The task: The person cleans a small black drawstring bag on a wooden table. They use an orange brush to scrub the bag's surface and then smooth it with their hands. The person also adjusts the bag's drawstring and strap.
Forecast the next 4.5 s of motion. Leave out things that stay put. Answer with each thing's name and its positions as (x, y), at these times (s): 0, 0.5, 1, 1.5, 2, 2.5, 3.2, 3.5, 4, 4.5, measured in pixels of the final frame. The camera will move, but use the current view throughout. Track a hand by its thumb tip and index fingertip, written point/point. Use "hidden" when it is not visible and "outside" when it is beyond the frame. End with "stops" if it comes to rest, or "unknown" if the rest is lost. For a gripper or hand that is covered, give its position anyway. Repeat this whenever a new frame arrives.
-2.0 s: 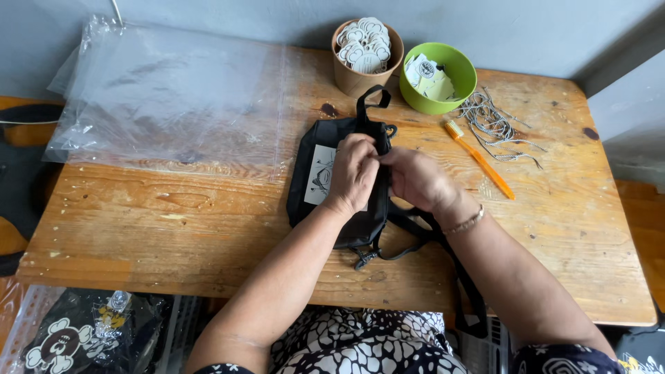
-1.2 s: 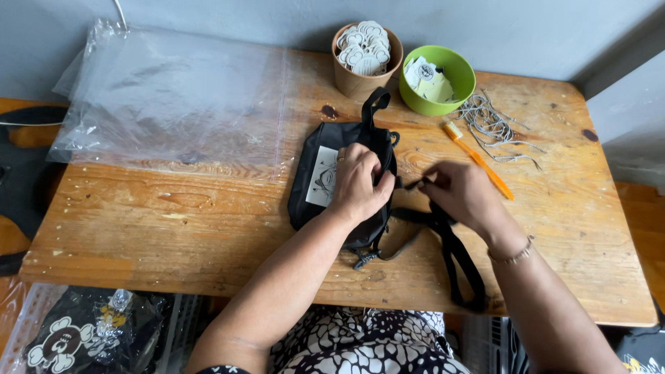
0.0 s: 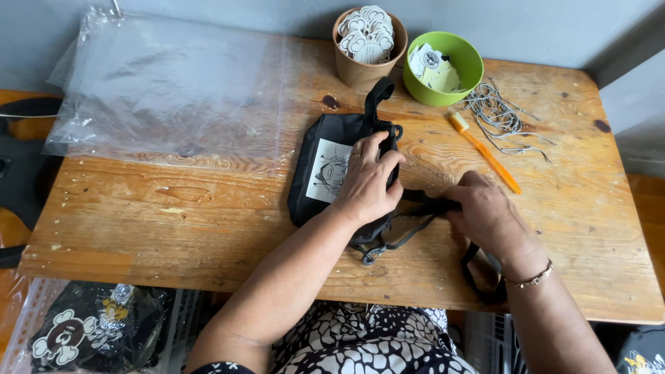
left hand: (397, 183)/(401, 163) (387, 177)/(375, 154) (387, 176)/(377, 157) (386, 175)/(375, 169) (386, 177)/(376, 170) (385, 167)/(377, 175) (382, 165)/(377, 174) (377, 163)/(367, 174) (385, 170)/(376, 175) (411, 163)/(442, 158)
right hand: (446, 216)/(443, 201) (462, 200)/(456, 190) (407, 245)/(397, 213) (449, 207)/(451, 185) (441, 174)/(448, 159) (395, 161)/(397, 146) (429, 170)/(417, 151) (436, 193)/(436, 154) (459, 188)/(469, 186) (514, 231)/(492, 183)

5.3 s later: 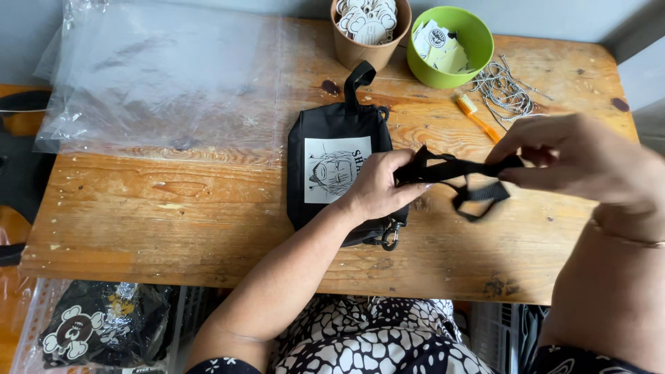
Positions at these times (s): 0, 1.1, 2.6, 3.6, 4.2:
left hand: (428, 184)/(425, 172) (428, 180)/(424, 177) (379, 150)/(373, 158) (389, 142)/(386, 126) (378, 135)/(380, 126)
right hand: (504, 175)/(490, 168) (466, 172)/(465, 167) (394, 133)/(401, 131) (373, 125)/(364, 138) (413, 174)/(416, 150)

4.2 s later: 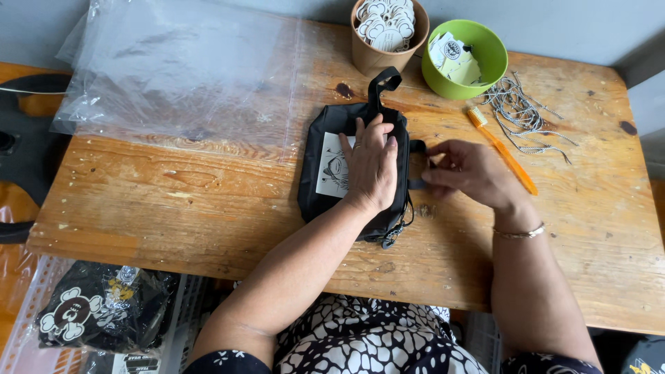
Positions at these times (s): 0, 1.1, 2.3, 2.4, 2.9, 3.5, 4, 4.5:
black bag with white printed patch and strap: (353, 170) (373, 166) (375, 166) (373, 164) (369, 163) (371, 165) stops
left hand: (391, 140)/(393, 131) (399, 141)/(385, 106) (403, 140)/(382, 118) (405, 141)/(383, 118) (408, 144)/(385, 120) (406, 150)/(387, 120) (414, 157)/(392, 119) (416, 163)/(399, 127)
right hand: (422, 180)/(426, 158) (408, 143)/(402, 141) (431, 184)/(426, 182) (424, 174)/(423, 160) (416, 162)/(406, 150) (427, 134)/(426, 125) (426, 115)/(393, 127) (433, 106)/(385, 119)

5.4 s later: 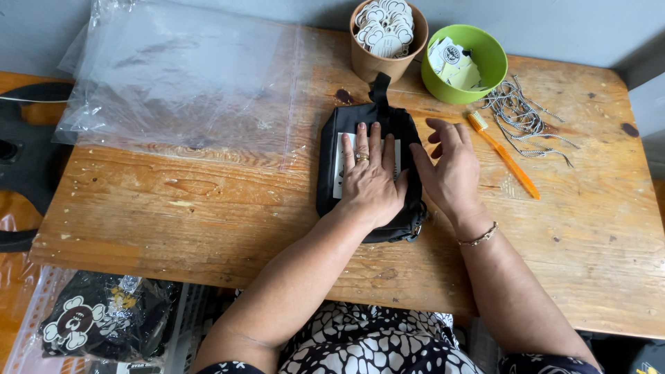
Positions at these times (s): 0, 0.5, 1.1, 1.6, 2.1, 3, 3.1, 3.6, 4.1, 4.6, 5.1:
black bag with white printed patch and strap: (370, 172) (371, 183) (386, 201) (393, 208) (391, 201) (392, 194) (390, 193) (391, 195) (388, 190) stops
orange toothbrush: (503, 154) (503, 154) (503, 154) (503, 154) (503, 154) (503, 154) (503, 154) (503, 154) (496, 141) (448, 152) (469, 153)
left hand: (410, 174)/(390, 138) (405, 182)/(378, 149) (376, 154)/(371, 125) (370, 152)/(361, 155) (364, 147)/(351, 154) (362, 152)/(356, 144) (381, 150)/(375, 130) (388, 165)/(378, 138) (384, 167)/(362, 139) (372, 157)/(367, 147) (369, 138)/(365, 118)
right hand: (414, 145)/(432, 121) (405, 160)/(408, 140) (403, 161)/(403, 145) (398, 156)/(413, 160) (424, 157)/(437, 146) (419, 140)/(440, 116) (391, 155)/(415, 121) (382, 175)/(403, 138) (486, 142)/(495, 133) (457, 156)/(449, 147) (473, 155)/(484, 157)

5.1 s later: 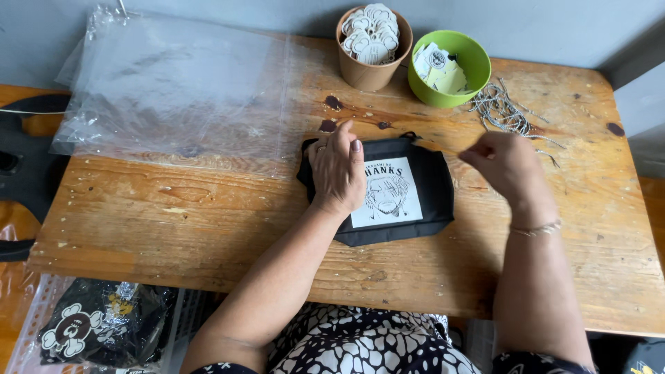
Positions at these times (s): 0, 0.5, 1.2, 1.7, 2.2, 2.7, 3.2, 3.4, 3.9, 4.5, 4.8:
orange toothbrush: (457, 156) (449, 156) (410, 184) (427, 204) (487, 154) (454, 159) (421, 219) (417, 215) (417, 219) (480, 169) (495, 151)
left hand: (355, 144)/(353, 124) (362, 146)/(353, 120) (374, 147)/(366, 139) (384, 160)/(372, 137) (381, 165)/(370, 138) (387, 156)/(371, 139) (382, 153)/(371, 139) (384, 155)/(372, 138) (383, 160)/(371, 138) (390, 171)/(373, 137) (389, 175)/(372, 138)
right hand: (461, 158)/(472, 160) (456, 157)/(459, 152) (395, 188)/(398, 181) (429, 205)/(433, 199) (480, 155)/(488, 157) (460, 163)/(461, 154) (423, 215)/(430, 213) (417, 213)/(422, 206) (420, 217)/(422, 215) (481, 177)/(480, 177) (497, 152)/(501, 151)

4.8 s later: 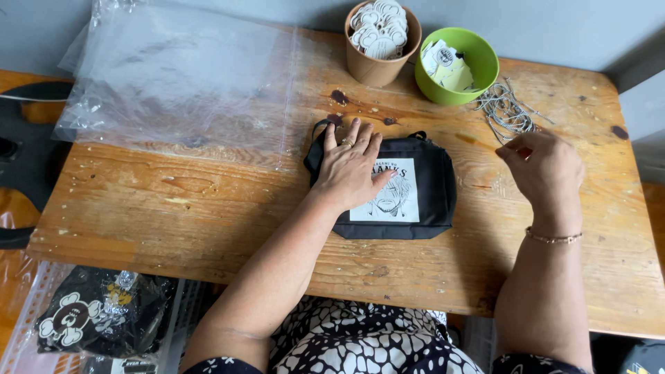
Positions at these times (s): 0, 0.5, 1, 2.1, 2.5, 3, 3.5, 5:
black bag with white printed patch and strap: (381, 187) (381, 187) (382, 186) (383, 190) (375, 196) (376, 196) (378, 190) (406, 201)
orange toothbrush: (501, 150) (446, 193) (408, 184) (406, 171) (391, 158) (452, 150) (485, 168) (489, 154)
left hand: (395, 171)/(378, 134) (388, 149)/(379, 133) (389, 148)/(380, 137) (379, 132)/(387, 134) (346, 99)/(365, 110) (355, 101)/(364, 106) (370, 154)/(369, 145) (402, 170)/(384, 158)
right hand: (502, 151)/(506, 150) (451, 194)/(452, 192) (399, 187)/(402, 180) (404, 176)/(407, 170) (388, 165)/(392, 163) (448, 152)/(456, 147) (484, 171)/(491, 175) (492, 154)/(495, 158)

